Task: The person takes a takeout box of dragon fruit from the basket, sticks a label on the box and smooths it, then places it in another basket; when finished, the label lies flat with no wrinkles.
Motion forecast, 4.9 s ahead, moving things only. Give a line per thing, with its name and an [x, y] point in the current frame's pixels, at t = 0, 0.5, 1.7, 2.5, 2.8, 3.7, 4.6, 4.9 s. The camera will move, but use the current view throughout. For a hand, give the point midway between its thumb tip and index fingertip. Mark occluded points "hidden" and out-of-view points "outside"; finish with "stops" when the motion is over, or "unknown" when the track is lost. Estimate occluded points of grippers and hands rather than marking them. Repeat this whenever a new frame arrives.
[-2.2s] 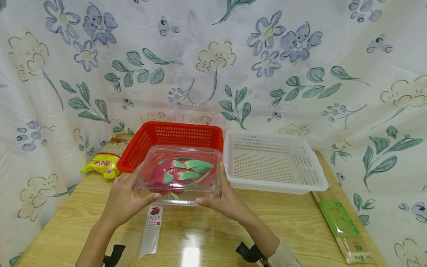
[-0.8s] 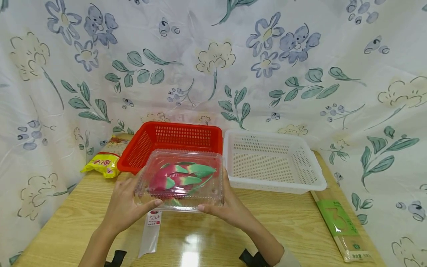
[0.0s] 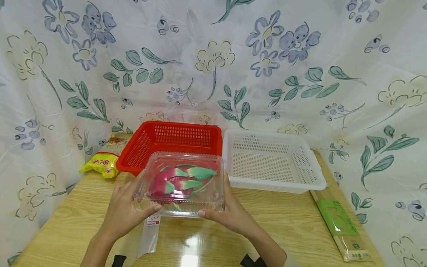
clear plastic box of dragon fruit: [181, 184] [182, 185] [185, 192] [187, 195] [188, 198] [189, 202] [191, 208] [192, 210]
left hand: [150, 188] [151, 190] [153, 197] [154, 200] [155, 203] [155, 207] [155, 213] [157, 215]
right hand: [208, 186] [208, 189] [212, 196] [214, 200] [213, 202] [216, 207] [218, 210] [219, 212]

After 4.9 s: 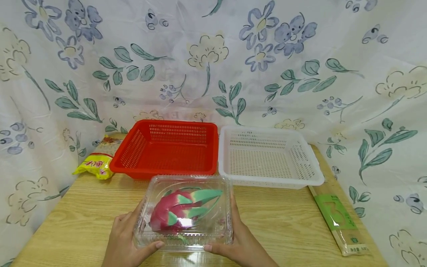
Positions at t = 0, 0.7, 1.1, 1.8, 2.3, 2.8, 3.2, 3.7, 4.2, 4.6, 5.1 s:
clear plastic box of dragon fruit: [187, 211] [190, 212] [191, 212] [192, 212] [193, 212] [194, 213] [195, 212] stops
left hand: [152, 218] [155, 219] [157, 219] [158, 220] [159, 220] [160, 219] [161, 219] [163, 218] stops

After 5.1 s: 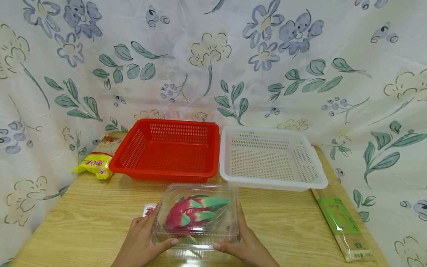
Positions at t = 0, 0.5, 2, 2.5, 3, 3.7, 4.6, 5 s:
white backing paper strip: hidden [144, 226] [144, 226] [144, 226] [144, 226] [144, 226] [144, 226] [138, 234]
left hand: [165, 219] [166, 219] [171, 218] [172, 218] [171, 220] [159, 222] [142, 230] [140, 231]

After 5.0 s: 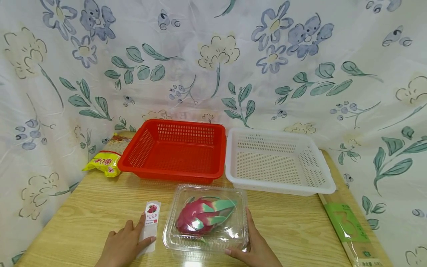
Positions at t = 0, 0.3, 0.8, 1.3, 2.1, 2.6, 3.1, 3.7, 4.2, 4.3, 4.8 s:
dragon fruit label sticker: [152, 214] [152, 212] [154, 213] [155, 199] [156, 191] [168, 190] [177, 193] [183, 196] [184, 197] [185, 197] [189, 200]
white backing paper strip: [149, 229] [148, 227] [148, 228] [149, 213] [157, 208] [171, 206] [180, 209] [187, 209] [188, 211] [189, 210] [196, 212]
left hand: [146, 229] [143, 225] [143, 226] [144, 210] [152, 208] [164, 209] [172, 211] [178, 215] [179, 217] [179, 217] [182, 220]
right hand: [232, 225] [233, 226] [234, 226] [234, 227] [241, 218] [242, 216] [241, 215] [239, 218] stops

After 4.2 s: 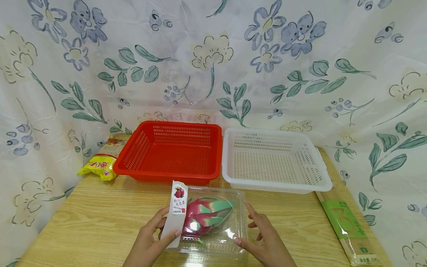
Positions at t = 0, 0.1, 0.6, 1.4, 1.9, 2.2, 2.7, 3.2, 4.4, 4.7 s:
dragon fruit label sticker: [179, 200] [180, 199] [184, 202] [186, 202] [188, 202] [191, 202] [195, 204] [199, 206] [206, 211] [208, 212]
white backing paper strip: [175, 216] [176, 216] [180, 218] [182, 219] [185, 219] [187, 219] [191, 220] [194, 223] [201, 227] [201, 228]
left hand: [175, 219] [176, 219] [178, 222] [181, 221] [183, 222] [185, 222] [188, 223] [192, 226] [198, 234] [199, 236]
right hand: [235, 219] [235, 218] [234, 219] [231, 220] [231, 218] [231, 219] [225, 222] [223, 224] [219, 227] [217, 230]

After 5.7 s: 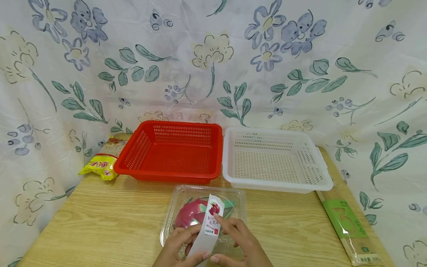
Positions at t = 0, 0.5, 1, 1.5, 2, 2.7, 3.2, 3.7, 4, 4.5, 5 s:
dragon fruit label sticker: [213, 217] [217, 220] [219, 225] [220, 232] [220, 233] [222, 226] [238, 206] [238, 203] [233, 203] [219, 203] [213, 199]
white backing paper strip: [207, 234] [210, 237] [212, 240] [211, 247] [209, 249] [211, 242] [175, 231] [154, 212] [152, 216] [157, 227] [157, 227]
left hand: [204, 241] [206, 244] [208, 247] [211, 251] [210, 252] [203, 251] [170, 237] [150, 212] [149, 212] [153, 223] [155, 212]
right hand: [210, 235] [207, 237] [205, 239] [204, 238] [205, 238] [217, 228] [235, 213] [233, 210] [230, 208] [217, 207] [207, 204]

